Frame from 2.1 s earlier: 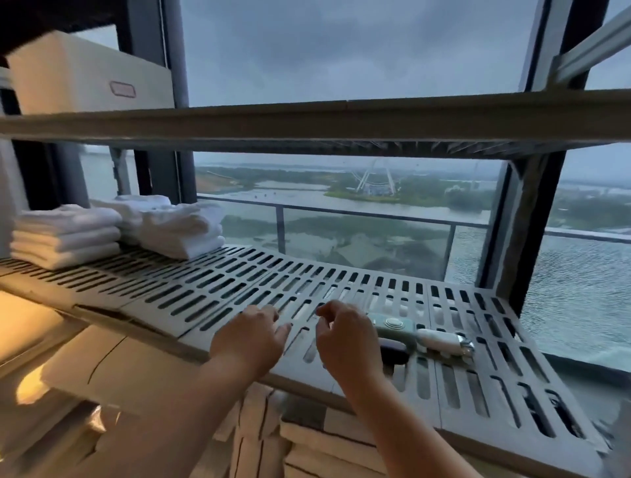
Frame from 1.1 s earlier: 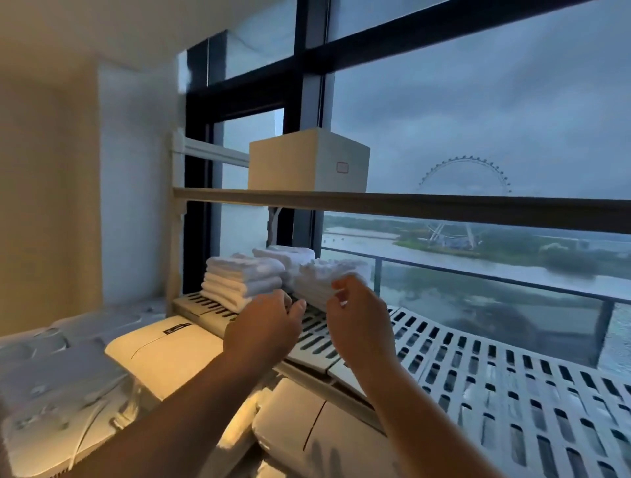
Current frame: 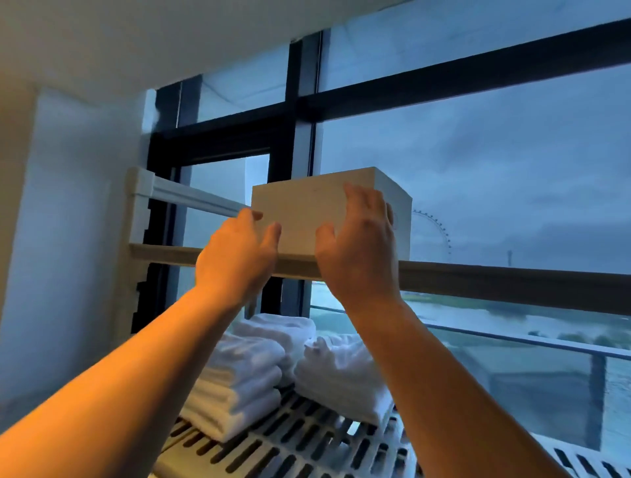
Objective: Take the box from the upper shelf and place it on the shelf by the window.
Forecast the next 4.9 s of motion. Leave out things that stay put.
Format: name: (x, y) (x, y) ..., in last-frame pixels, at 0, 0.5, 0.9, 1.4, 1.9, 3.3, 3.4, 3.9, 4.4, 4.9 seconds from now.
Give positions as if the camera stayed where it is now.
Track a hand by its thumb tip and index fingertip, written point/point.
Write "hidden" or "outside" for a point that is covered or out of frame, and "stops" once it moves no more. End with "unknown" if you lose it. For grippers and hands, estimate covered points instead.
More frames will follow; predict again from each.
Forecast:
white open box: (330, 215) (322, 216) (329, 217) (324, 205) (323, 193) (377, 456) outside hidden outside outside
left hand: (277, 220)/(258, 213) (275, 212)/(256, 212) (280, 205)/(254, 209) (268, 195)/(237, 202) (250, 182)/(219, 196) unknown
right hand: (331, 220)/(347, 185) (341, 210)/(378, 169) (347, 219)/(378, 203) (332, 199)/(381, 185) (335, 176)/(408, 145) unknown

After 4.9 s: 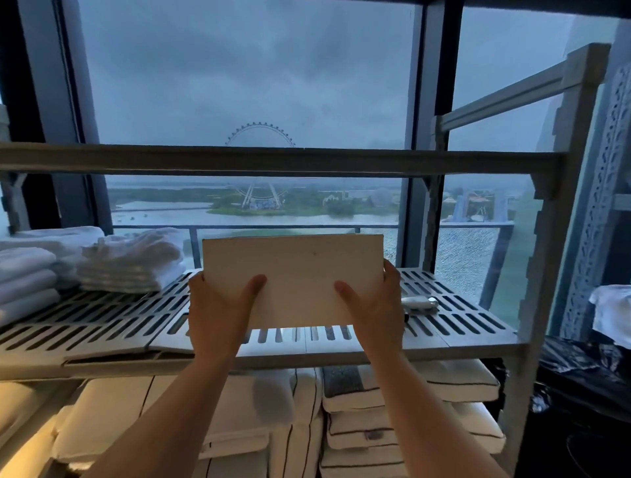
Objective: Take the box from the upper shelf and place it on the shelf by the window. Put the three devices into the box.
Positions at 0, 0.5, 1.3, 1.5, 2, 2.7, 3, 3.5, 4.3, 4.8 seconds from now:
white open box: (293, 281) (299, 285) (305, 288) (307, 287) (311, 284) stops
black device: (395, 318) (395, 318) (395, 318) (395, 318) (398, 316) (403, 315) (401, 314) (400, 314) (409, 260) (364, 243)
left hand: (263, 273)/(210, 273) (277, 285)/(234, 283) (282, 293)/(245, 289) (282, 288)/(243, 260) (361, 292)/(357, 288) (404, 313)/(402, 299) (403, 315)/(400, 301) (402, 313)/(400, 302) (421, 260)/(412, 249) (376, 245)/(370, 235)
right hand: (335, 280)/(378, 257) (330, 289)/(364, 272) (338, 300)/(363, 284) (345, 299)/(362, 284) (382, 299)/(384, 283) (424, 287)/(416, 291) (418, 295)/(410, 287) (415, 297)/(406, 285) (418, 263)/(411, 254) (378, 247)/(369, 240)

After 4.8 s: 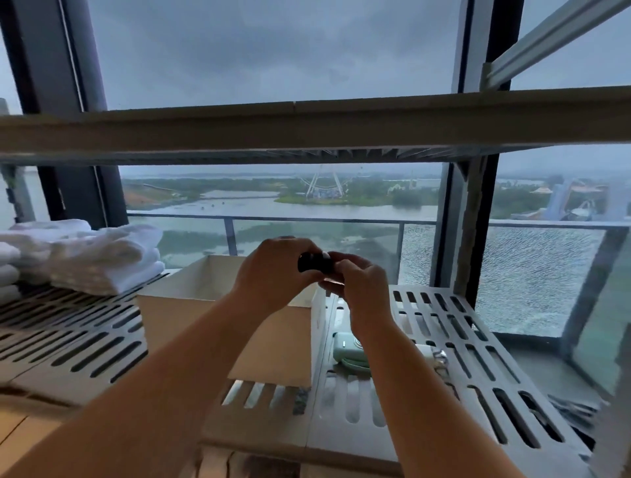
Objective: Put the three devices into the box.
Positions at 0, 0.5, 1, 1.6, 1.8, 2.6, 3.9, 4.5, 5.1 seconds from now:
black device: (315, 263) (282, 253) (264, 298) hidden hidden hidden hidden hidden hidden
mint green device: (350, 351) (350, 351) (350, 351) (350, 351) (350, 351) (350, 351) (374, 353) (380, 313) (352, 259)
left hand: (327, 270)/(322, 252) (289, 261)/(283, 247) (265, 301)/(271, 285) (266, 324)/(260, 319) (273, 321)/(269, 313) (332, 256)/(329, 257) (359, 356)/(360, 339) (373, 330)/(364, 308) (345, 271)/(340, 253)
right hand: (338, 270)/(328, 258) (295, 248)/(294, 242) (280, 259)/(285, 264) (285, 261)/(284, 265) (287, 256)/(283, 261) (359, 270)/(348, 265) (401, 334)/(395, 323) (412, 312)/(401, 306) (369, 259)/(360, 250)

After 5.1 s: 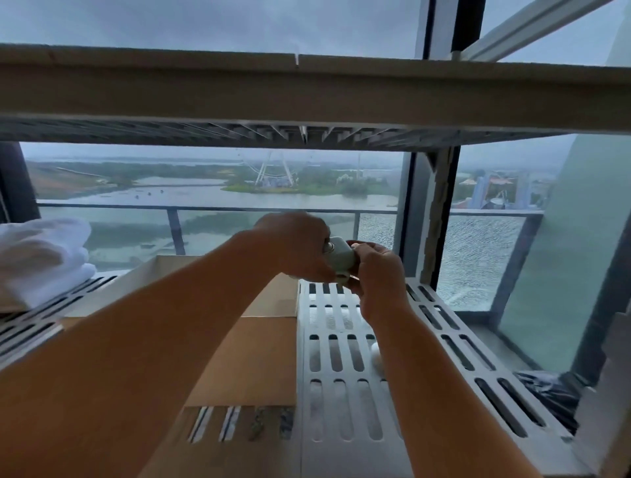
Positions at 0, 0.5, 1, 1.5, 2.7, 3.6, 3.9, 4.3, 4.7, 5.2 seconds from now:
mint green device: (337, 257) (271, 251) (230, 297) (244, 319) hidden hidden hidden hidden hidden (231, 319)
white device with silver tip: (377, 357) (377, 357) (377, 357) (377, 357) (377, 357) (402, 325) (390, 303) (346, 268) (266, 256) (230, 297)
left hand: (332, 272)/(320, 250) (272, 268)/(268, 243) (232, 309)/(225, 299) (226, 334)/(227, 326) (379, 307)/(376, 289) (387, 336)/(378, 326) (379, 313)/(367, 302) (337, 280)/(336, 254) (257, 269)/(259, 250) (220, 307)/(215, 303)
right hand: (354, 256)/(344, 246) (297, 238)/(286, 236) (253, 262)/(251, 267) (256, 261)/(257, 263) (397, 309)/(388, 309) (426, 325)/(410, 316) (399, 290)/(389, 289) (359, 264)/(355, 255) (279, 245)/(273, 244) (256, 239)/(263, 243)

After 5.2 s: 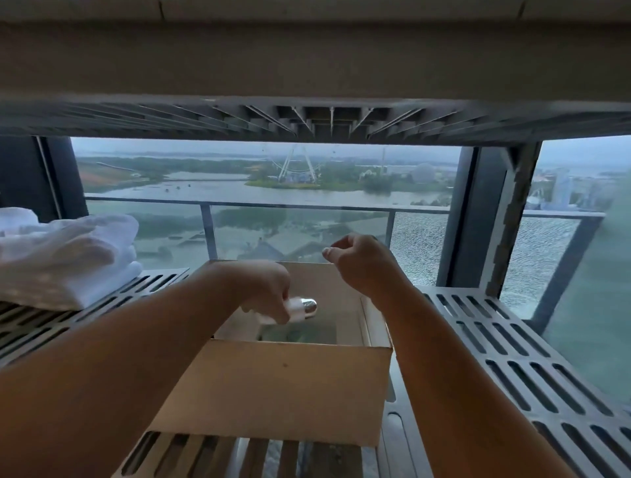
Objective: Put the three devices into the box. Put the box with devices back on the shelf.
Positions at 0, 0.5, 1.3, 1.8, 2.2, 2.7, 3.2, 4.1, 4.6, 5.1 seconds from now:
white open box: (281, 357) (281, 357) (281, 357) (268, 363) (270, 350) (222, 338) outside hidden hidden hidden
left hand: (283, 321)/(275, 315) (296, 296)/(299, 283) (255, 306)/(250, 286) (204, 375)/(92, 345) (203, 368)/(169, 352) (124, 360)/(83, 342) unknown
right hand: (325, 247)/(330, 251) (337, 251)/(336, 254) (393, 312)/(388, 292) (320, 380)/(375, 357) (324, 366)/(372, 356) (278, 351)/(343, 329) outside/(63, 421) unknown

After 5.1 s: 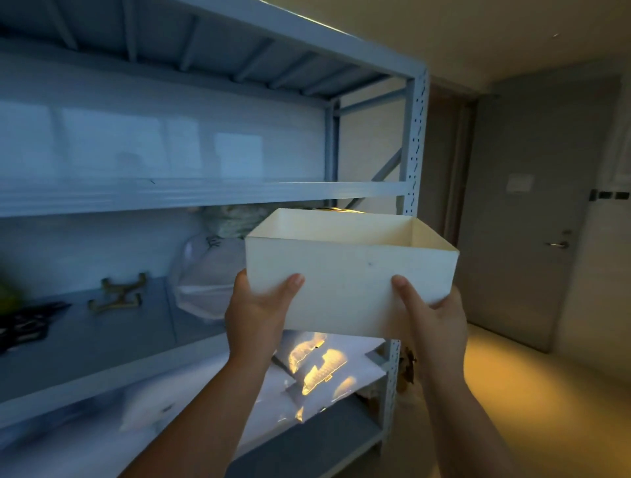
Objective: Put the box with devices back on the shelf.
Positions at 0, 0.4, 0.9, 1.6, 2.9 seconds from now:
white open box: (350, 273) (328, 228) (311, 179) (331, 147) (298, 159)
left hand: (299, 274)/(268, 272) (285, 231)/(261, 228) (273, 181)/(254, 175) (304, 148)/(287, 141) (275, 159)/(255, 163)
right hand: (402, 278)/(428, 272) (370, 226)/(393, 224) (348, 172)/(366, 175) (362, 140)/(370, 146) (320, 151)/(337, 159)

